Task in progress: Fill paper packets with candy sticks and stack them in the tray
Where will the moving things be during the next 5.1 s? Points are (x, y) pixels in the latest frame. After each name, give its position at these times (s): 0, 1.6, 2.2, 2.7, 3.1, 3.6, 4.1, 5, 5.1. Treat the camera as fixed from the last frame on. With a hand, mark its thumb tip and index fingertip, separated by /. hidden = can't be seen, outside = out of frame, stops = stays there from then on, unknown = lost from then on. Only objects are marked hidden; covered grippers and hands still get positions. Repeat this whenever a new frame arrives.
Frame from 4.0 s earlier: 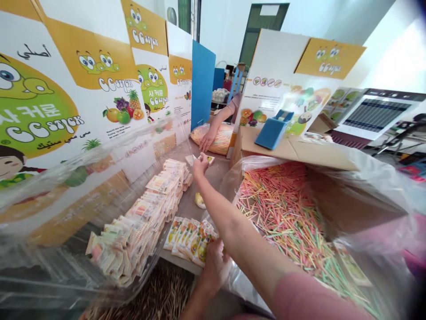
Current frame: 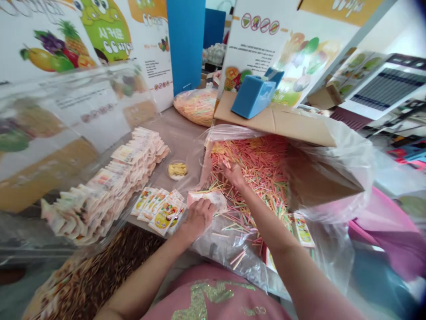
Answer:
printed paper packet: (214, 200) (212, 201) (226, 195) (226, 192) (224, 190) (223, 191) (220, 190) (172, 206) (174, 204)
small bunch of candy sticks: (228, 165) (238, 173) (250, 186) (243, 186) (238, 181) hidden hidden hidden hidden
left hand: (207, 211)/(211, 211) (207, 206)/(208, 210) (232, 198)/(230, 201) (233, 195)/(234, 197) (231, 189)/(229, 192) (225, 187)/(224, 188) (225, 197)/(221, 198) (168, 206)/(168, 199) (174, 205)/(174, 197)
right hand: (221, 162)/(222, 170) (228, 167)/(217, 170) (246, 178)/(224, 186) (235, 183)/(224, 192) (242, 169)/(228, 169) (231, 175)/(219, 172) unknown

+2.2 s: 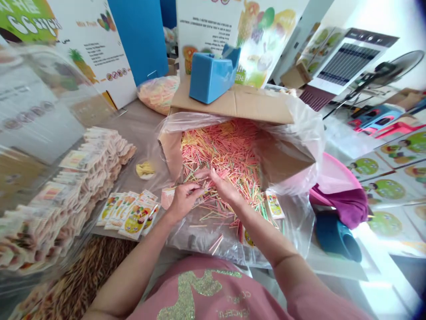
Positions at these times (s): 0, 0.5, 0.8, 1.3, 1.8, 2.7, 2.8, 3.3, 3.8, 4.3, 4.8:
printed paper packet: (200, 188) (199, 185) (197, 183) (194, 184) (192, 184) (147, 209) (148, 206) (144, 215) stops
small bunch of candy sticks: (218, 175) (211, 177) (205, 172) hidden hidden hidden hidden hidden hidden hidden hidden
left hand: (205, 190)/(204, 193) (206, 187)/(208, 188) (203, 181)/(203, 184) (194, 181)/(197, 181) (197, 191)/(195, 192) (140, 209)/(141, 202) (146, 208)/(145, 199) (183, 203)/(189, 200) (186, 201)/(190, 201) (182, 200)/(186, 203) (183, 202)/(186, 206)
right hand: (211, 168)/(194, 179) (202, 175)/(195, 186) (207, 160)/(196, 161) (196, 168)/(188, 166) unknown

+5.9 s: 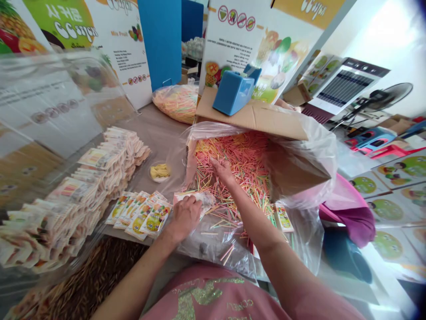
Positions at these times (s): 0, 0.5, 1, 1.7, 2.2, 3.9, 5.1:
small bunch of candy sticks: (219, 162) hidden hidden hidden hidden (221, 171) hidden
left hand: (198, 208)/(200, 209) (195, 207)/(197, 212) (195, 207)/(196, 211) (196, 205)/(198, 204) (190, 207)/(194, 210) (195, 204)/(194, 208) (197, 203)/(193, 202)
right hand: (210, 158)/(217, 168) (208, 175)/(208, 172) (199, 173)/(198, 166) unknown

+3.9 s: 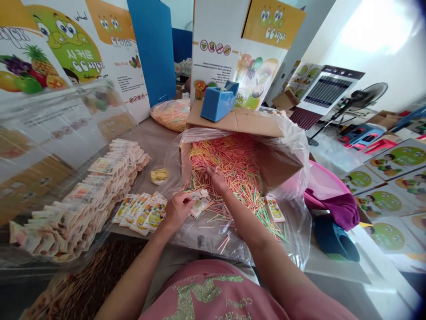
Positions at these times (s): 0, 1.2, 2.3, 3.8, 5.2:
printed paper packet: (198, 196) (195, 192) (159, 208) stops
left hand: (191, 201)/(191, 205) (193, 199)/(189, 199) (157, 214)/(159, 212) (193, 207)/(197, 210) (191, 206)/(193, 211)

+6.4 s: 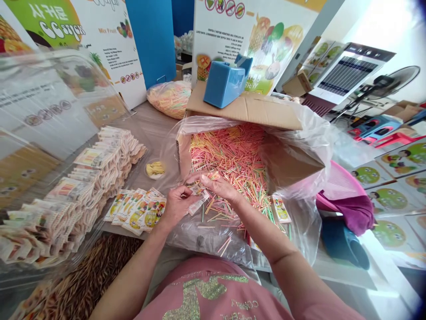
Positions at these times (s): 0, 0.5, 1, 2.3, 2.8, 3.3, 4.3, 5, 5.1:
printed paper packet: (197, 188) (203, 176) (177, 210) (153, 215) stops
small bunch of candy sticks: (211, 177) (208, 168) hidden hidden hidden hidden hidden hidden hidden
left hand: (201, 196)/(192, 199) (208, 182)/(204, 180) (173, 216)/(174, 219) (192, 204)/(197, 203) (195, 206)/(196, 206) (193, 207)/(195, 205) (197, 202)/(197, 202) (192, 204)/(195, 205) (192, 206)/(194, 209)
right hand: (200, 177)/(187, 186) (210, 159)/(200, 157) (187, 212)/(184, 206) (197, 168)/(188, 169) (194, 172)/(187, 172) (197, 164)/(192, 168) unknown

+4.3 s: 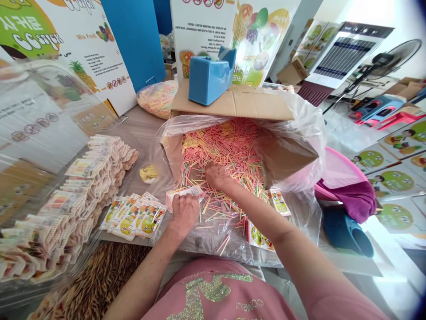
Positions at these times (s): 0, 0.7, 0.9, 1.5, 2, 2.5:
printed paper packet: (194, 193) (194, 193) (194, 193) (193, 194) (192, 187) (204, 184)
small bunch of candy sticks: hidden (208, 154) (205, 160) (207, 158) (213, 155) (218, 163)
left hand: (193, 202)/(193, 203) (188, 205)/(192, 206) (188, 207)/(191, 210) (186, 198)/(189, 203) (192, 194)/(187, 198) (211, 189)/(206, 188)

